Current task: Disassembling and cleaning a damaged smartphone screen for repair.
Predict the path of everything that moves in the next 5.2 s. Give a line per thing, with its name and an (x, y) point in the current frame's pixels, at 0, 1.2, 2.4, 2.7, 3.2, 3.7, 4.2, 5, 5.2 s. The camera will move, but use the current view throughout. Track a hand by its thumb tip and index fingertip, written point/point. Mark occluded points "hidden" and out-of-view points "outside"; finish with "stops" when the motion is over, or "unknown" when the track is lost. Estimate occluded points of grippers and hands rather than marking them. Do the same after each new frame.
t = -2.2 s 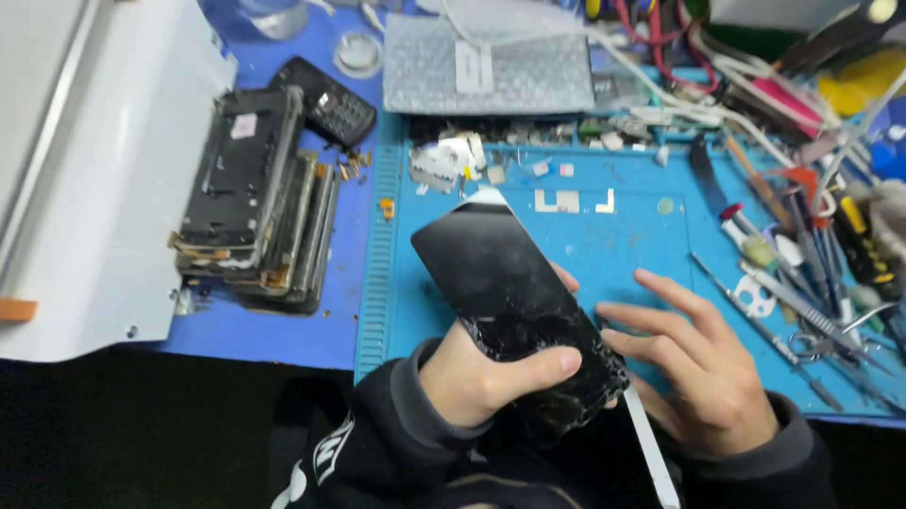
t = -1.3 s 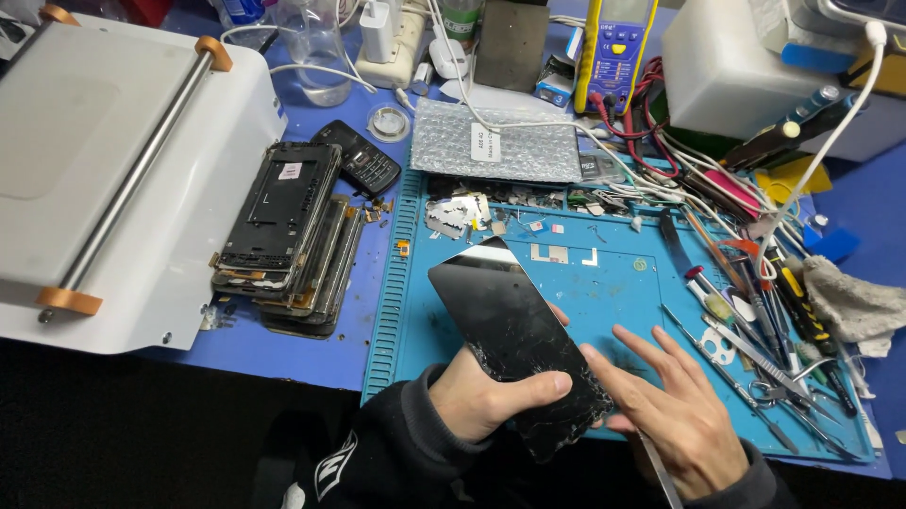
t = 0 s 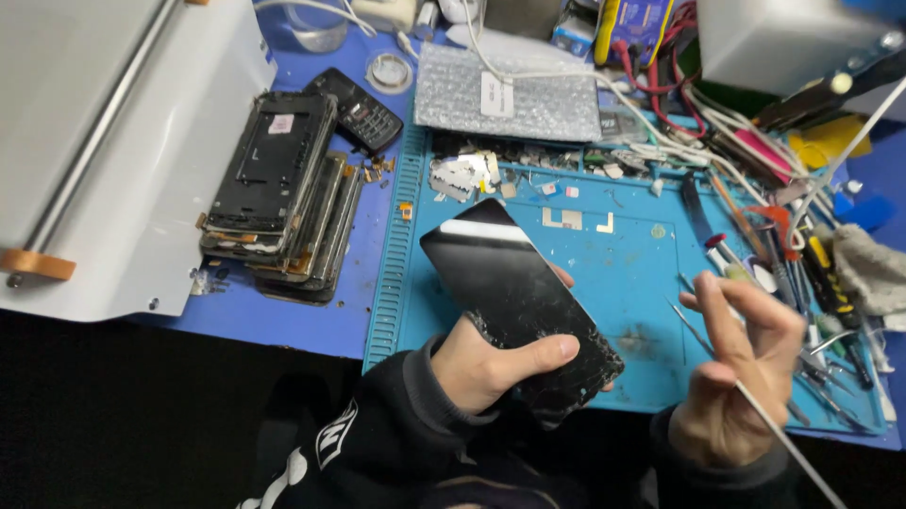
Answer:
cracked black smartphone screen: (521, 308) (536, 294) (539, 304) (544, 308) (549, 311) (543, 311) (515, 295) (530, 299) (533, 299)
metal scalpel: (762, 416) (678, 281) (671, 281) (663, 266) (646, 255) (666, 279) (686, 324) (640, 367) (636, 383)
left hand: (568, 347)/(567, 287) (589, 344)/(580, 291) (586, 354)/(580, 296) (589, 364)/(578, 295) (588, 362)/(579, 297) (584, 353)/(570, 290) (573, 329)/(555, 279) (582, 347)/(575, 284) (581, 349)/(575, 287)
right hand: (702, 368)/(705, 278) (651, 282)/(669, 272) (640, 290)/(655, 289) (633, 283)/(646, 249) (620, 293)/(616, 262) (634, 295)/(637, 267) (630, 309)/(632, 312) (589, 314)/(596, 292) (590, 314)/(598, 302)

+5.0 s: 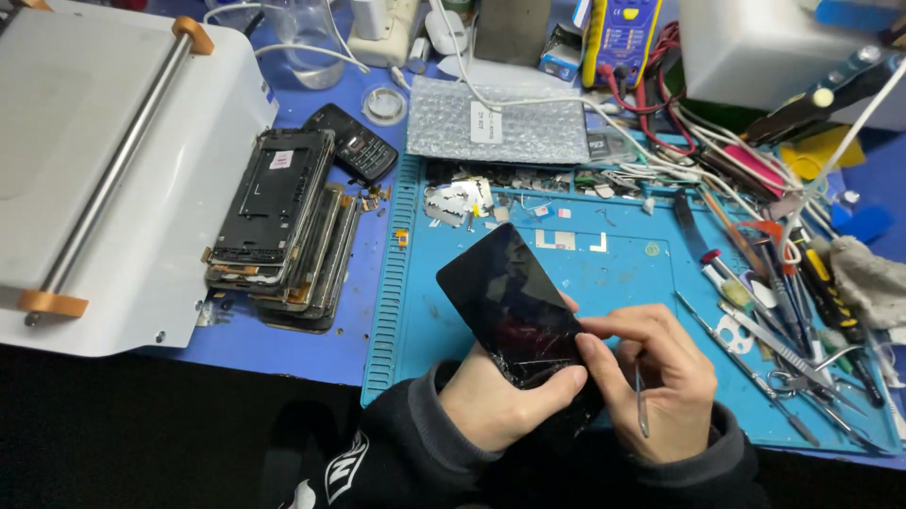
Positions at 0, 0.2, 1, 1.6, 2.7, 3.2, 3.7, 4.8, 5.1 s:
cracked black smartphone screen: (524, 328) (527, 328) (480, 319) (482, 320) (519, 324) (519, 326) (515, 329) (512, 325) (522, 330)
metal scalpel: (640, 396) (636, 413) (617, 389) (676, 350) (695, 330) (703, 323) (702, 337) (771, 358) (730, 362)
left hand: (579, 377)/(569, 311) (578, 379)/(569, 315) (525, 329)/(512, 271) (527, 332)/(518, 277) (572, 369)/(559, 306) (571, 369)/(559, 312) (568, 368)/(557, 315) (569, 367)/(558, 312) (578, 379)/(587, 320)
right hand: (586, 340)/(591, 318) (587, 341)/(594, 328) (588, 342)/(597, 338) (637, 337)/(618, 313) (662, 319)/(688, 321) (707, 323)/(697, 317) (736, 336)/(670, 332) (791, 351)/(753, 297) (814, 318)/(764, 249)

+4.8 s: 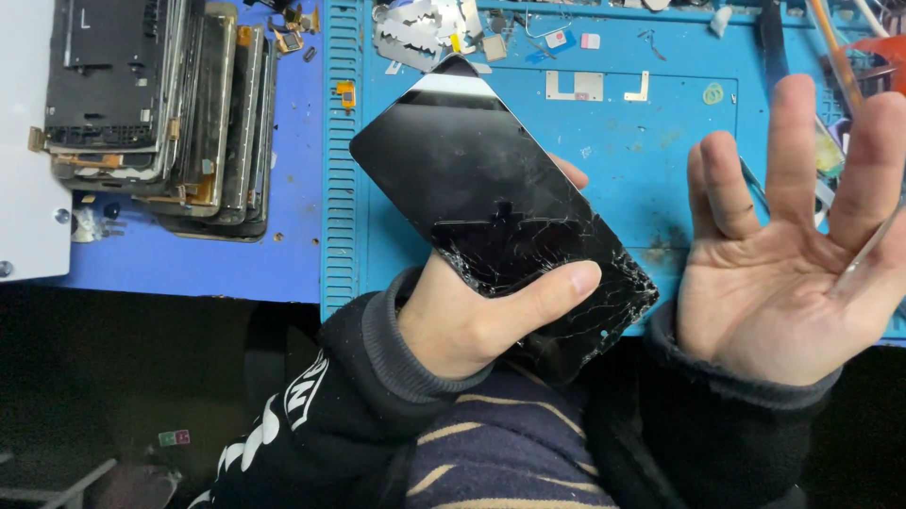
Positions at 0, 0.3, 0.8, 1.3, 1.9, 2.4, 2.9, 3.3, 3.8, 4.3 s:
cracked black smartphone screen: (505, 221) (521, 230) (550, 257) (522, 248) (497, 235) (500, 220) (507, 205) (511, 201) (515, 200) (523, 212)
metal scalpel: (871, 252) (815, 262) (728, 281) (757, 266) (841, 309) (787, 194) (723, 188) (715, 187) stops
left hand: (588, 283)/(575, 199) (601, 302)/(623, 212) (619, 333)/(654, 237) (601, 309)/(624, 218) (579, 278)/(592, 217) (580, 281)/(590, 237) (585, 277)/(579, 215) (582, 277)/(574, 208) (586, 284)/(574, 190) (590, 290)/(575, 191)
right hand: outside/(872, 161) outside (826, 218)/(717, 120) (839, 226)/(720, 126) outside (825, 205)/(757, 214) (743, 197)/(729, 193) (745, 184)/(729, 178) (727, 185)/(728, 182) (711, 187)/(718, 186)

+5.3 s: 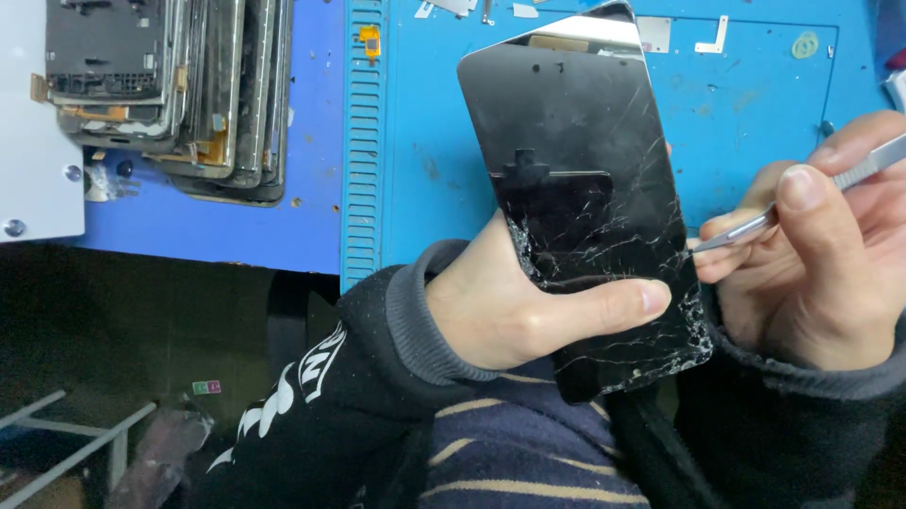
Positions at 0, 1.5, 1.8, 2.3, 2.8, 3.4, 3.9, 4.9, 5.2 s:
cracked black smartphone screen: (589, 205) (610, 227) (604, 225) (584, 213) (550, 208) (538, 194) (525, 205) stops
metal scalpel: (818, 194) (797, 154) (803, 154) (820, 241) (888, 222) (843, 231) (743, 241) (882, 196) (903, 213)
left hand: (652, 304)/(652, 209) (651, 305)/(668, 207) (649, 290)/(662, 174) (645, 266)/(640, 149) (630, 261)/(630, 161) (606, 219)/(608, 102) (589, 217)/(588, 103) stops
right hand: (797, 184)/(813, 184) (728, 193)/(711, 125) (743, 187)/(729, 102) (816, 244)/(792, 220) (877, 216)/(859, 203) (721, 209)/(727, 181) (670, 241)/(661, 206) (720, 204)/(715, 190) (730, 205)/(719, 188)

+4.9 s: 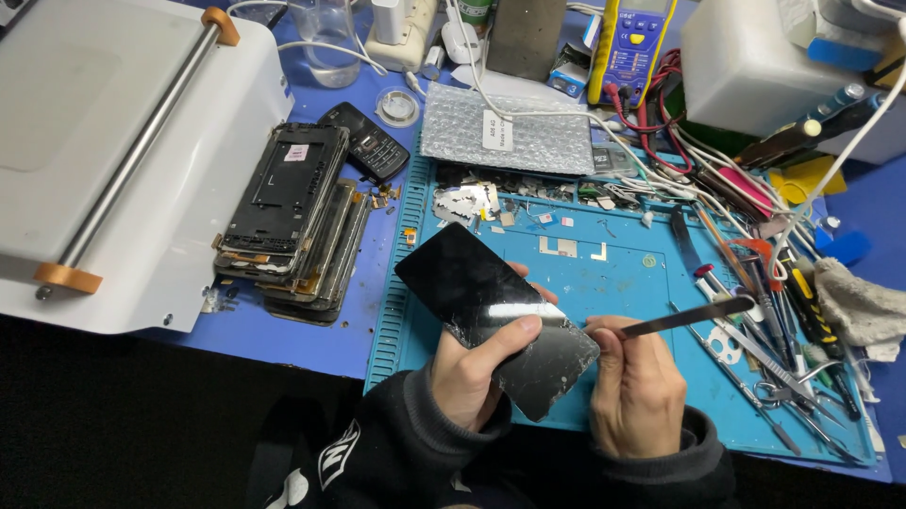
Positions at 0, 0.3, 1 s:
cracked black smartphone screen: (498, 320) (501, 321) (514, 342)
metal scalpel: (671, 321) (681, 328) (697, 376)
left hand: (529, 320)/(523, 273) (532, 319)/(525, 272) (550, 356)/(549, 311)
right hand: (602, 329)/(600, 324) (606, 328)/(601, 322) (643, 347)/(644, 343)

